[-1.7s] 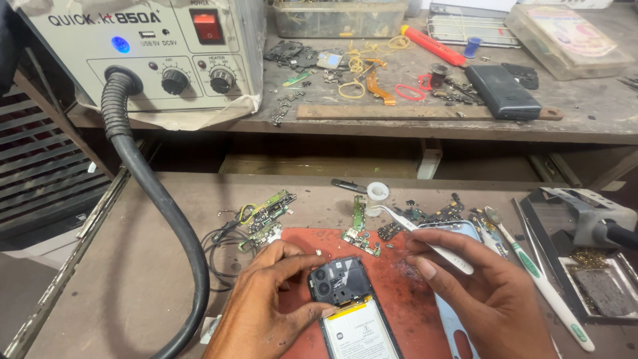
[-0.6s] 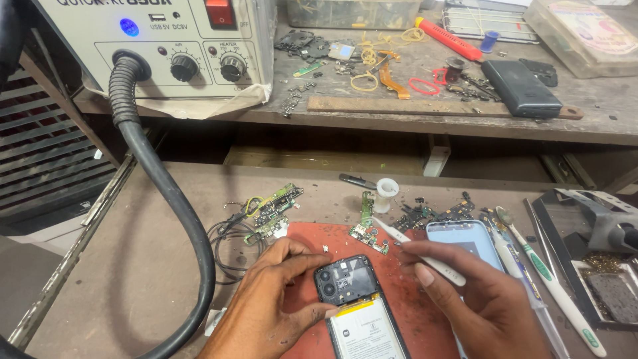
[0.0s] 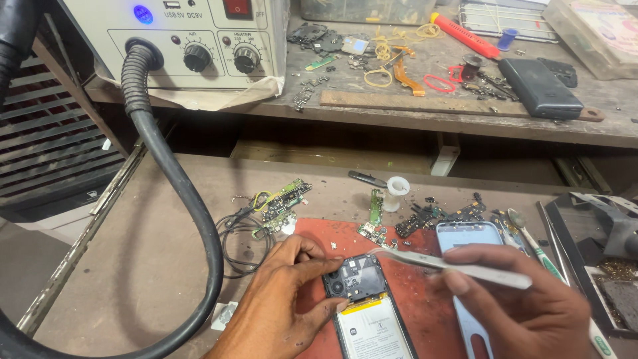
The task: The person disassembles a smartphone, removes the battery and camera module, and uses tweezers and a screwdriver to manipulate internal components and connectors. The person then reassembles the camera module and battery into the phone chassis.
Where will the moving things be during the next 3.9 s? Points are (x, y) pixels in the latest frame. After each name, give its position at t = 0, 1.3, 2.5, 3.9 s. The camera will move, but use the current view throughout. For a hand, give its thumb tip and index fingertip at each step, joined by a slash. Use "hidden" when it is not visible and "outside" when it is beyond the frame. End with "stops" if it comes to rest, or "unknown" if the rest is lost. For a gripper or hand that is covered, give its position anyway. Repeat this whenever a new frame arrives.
opened smartphone with exposed battery: (367, 312) (361, 314) (365, 312) (382, 300)
curved silver tweezers: (454, 266) (358, 283) (385, 281) hidden
left hand: (339, 313)/(337, 267) (301, 323)/(322, 276) (342, 307)/(325, 254) (373, 278)/(348, 221)
right hand: (457, 278)/(455, 260) (377, 301)/(372, 279) (395, 300)/(395, 280) (421, 300)/(407, 279)

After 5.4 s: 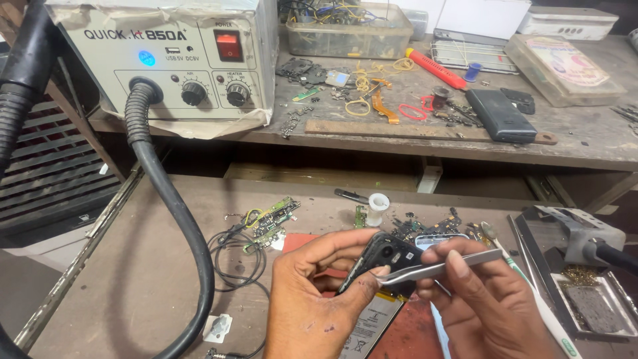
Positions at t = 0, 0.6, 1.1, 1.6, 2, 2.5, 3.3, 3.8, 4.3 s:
opened smartphone with exposed battery: (381, 289) (397, 288) (401, 287) (402, 287) (398, 285) (399, 290) (397, 286) stops
curved silver tweezers: (439, 268) (487, 268) (492, 289) (488, 292) (498, 290) (519, 272) (491, 296) (487, 285) (484, 278)
left hand: (383, 277)/(379, 237) (402, 283)/(395, 254) (404, 288)/(397, 248) (408, 282)/(402, 243) (401, 278)/(393, 247) (402, 284)/(395, 254) (402, 279)/(395, 256) (400, 273)/(395, 251) (397, 273)/(400, 246)
right hand: (460, 267)/(448, 252) (494, 266)/(479, 251) (471, 284)/(473, 265) (473, 300)/(464, 274) (493, 295)/(485, 277) (523, 272)/(531, 270) (466, 288)/(479, 282) (469, 280)/(481, 277) (468, 274)/(475, 276)

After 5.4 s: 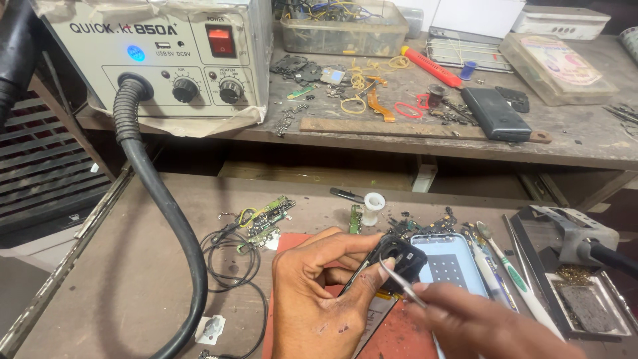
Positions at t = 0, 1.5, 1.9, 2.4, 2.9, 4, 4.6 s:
opened smartphone with exposed battery: (387, 282) (388, 289) (391, 295) (387, 291) (392, 288) (371, 296) (370, 296)
curved silver tweezers: (404, 284) (477, 252) (494, 268) (481, 256) (479, 263) (483, 265) (461, 268)
left hand: (384, 267)/(388, 242) (391, 294)/(394, 251) (402, 294)/(401, 274) (384, 293)/(385, 257) (385, 294)/(394, 286) (362, 270)/(364, 246) (362, 267)/(365, 232)
right hand: (429, 322)/(424, 294) (421, 271)/(410, 252) (412, 287)/(407, 266) (409, 268)/(406, 255) (409, 286)/(408, 262) (417, 271)/(420, 262) (406, 280)/(401, 269)

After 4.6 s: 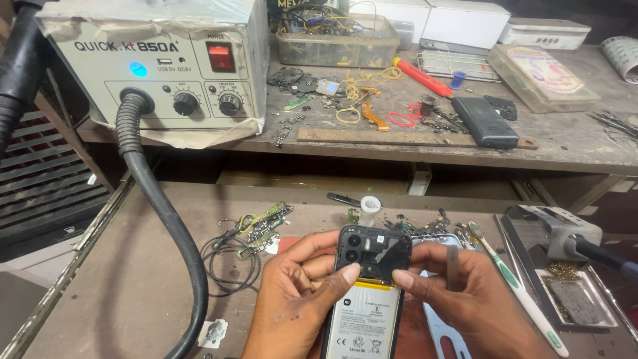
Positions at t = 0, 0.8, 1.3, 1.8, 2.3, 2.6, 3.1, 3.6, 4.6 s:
opened smartphone with exposed battery: (366, 298) (387, 308) (383, 310) (375, 299) (364, 288) (360, 290) (311, 308) (323, 331) (321, 305)
curved silver tweezers: (453, 269) (484, 283) (486, 296) (486, 288) (462, 280) (454, 280) (520, 303) (510, 315) (470, 310)
left hand: (357, 270)/(360, 236) (393, 296)/(394, 268) (394, 297)/(392, 276) (361, 296)/(356, 256) (346, 263)/(356, 233) (334, 258)/(344, 238) (279, 282)/(275, 245) (290, 316)/(274, 284) (287, 273)/(275, 255)
right hand: (400, 282)/(396, 271) (417, 296)/(410, 277) (414, 308)/(409, 286) (420, 287)/(418, 261) (426, 269)/(407, 261) (420, 280)/(400, 259) (527, 248)/(461, 259) (536, 279)/(485, 305) (474, 290)/(454, 295)

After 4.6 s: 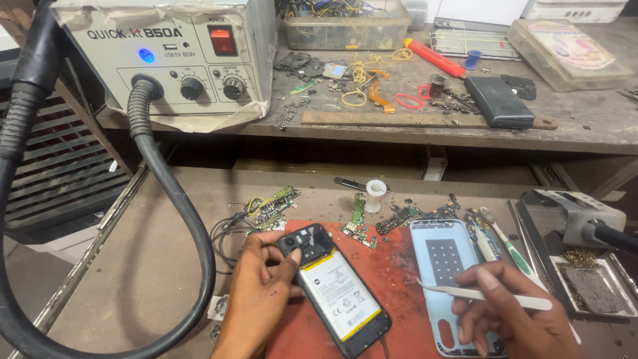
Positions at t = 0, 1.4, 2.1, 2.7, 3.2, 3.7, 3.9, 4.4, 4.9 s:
opened smartphone with exposed battery: (333, 287) (357, 298) stops
curved silver tweezers: (485, 296) (570, 299) hidden hidden hidden hidden hidden hidden hidden
black and teal precision screwdriver: hidden (503, 283) (503, 283) (507, 291) (481, 257) (486, 278) (441, 282) (412, 281) (413, 275)
thin coiled black cable: (233, 240) (233, 240) (233, 240) (233, 240) (233, 240) (233, 240) (233, 240) (244, 256) (206, 252)
left hand: (298, 253)/(287, 236) (376, 307)/(375, 299) (364, 311)/(361, 301) (365, 309)/(360, 302) (337, 318)/(336, 304) (263, 286)/(264, 251) (263, 294)/(261, 251) (244, 286)/(246, 254) (195, 299)/(209, 250)
right hand: (490, 276)/(468, 281) (564, 295)/(582, 290) (550, 306)/(550, 284) (512, 331)/(510, 291) (505, 298)/(506, 272) (480, 259)/(484, 238) (456, 264)/(455, 242) (428, 267)/(426, 245) (431, 262)/(434, 241)

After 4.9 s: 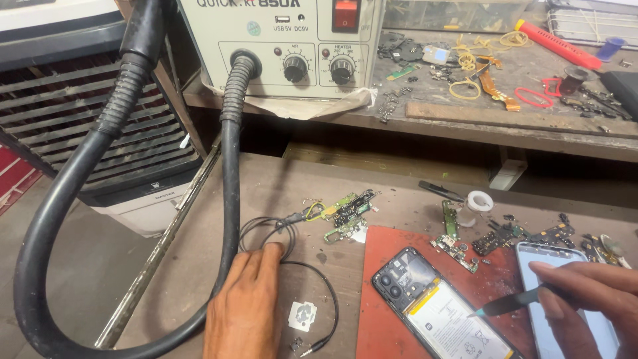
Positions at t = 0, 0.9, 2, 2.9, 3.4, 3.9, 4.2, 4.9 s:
black and teal precision screwdriver: (513, 302) (505, 288) (503, 194) (473, 195) (480, 194) (472, 198) (476, 196) (470, 200)
left hand: (260, 292)/(278, 242) (322, 260)/(342, 211) (349, 297)/(360, 251) (384, 262)/(388, 235) (372, 256)/(397, 215) (381, 263)/(391, 250) (389, 261)/(392, 250) (376, 262)/(388, 228)
right hand: (543, 292)/(549, 267) (502, 302)/(511, 250) (487, 223)/(527, 147) (466, 214)/(495, 161) (469, 213)/(505, 159) (470, 212)/(494, 165) (475, 210)/(492, 161) (468, 214)/(486, 170)

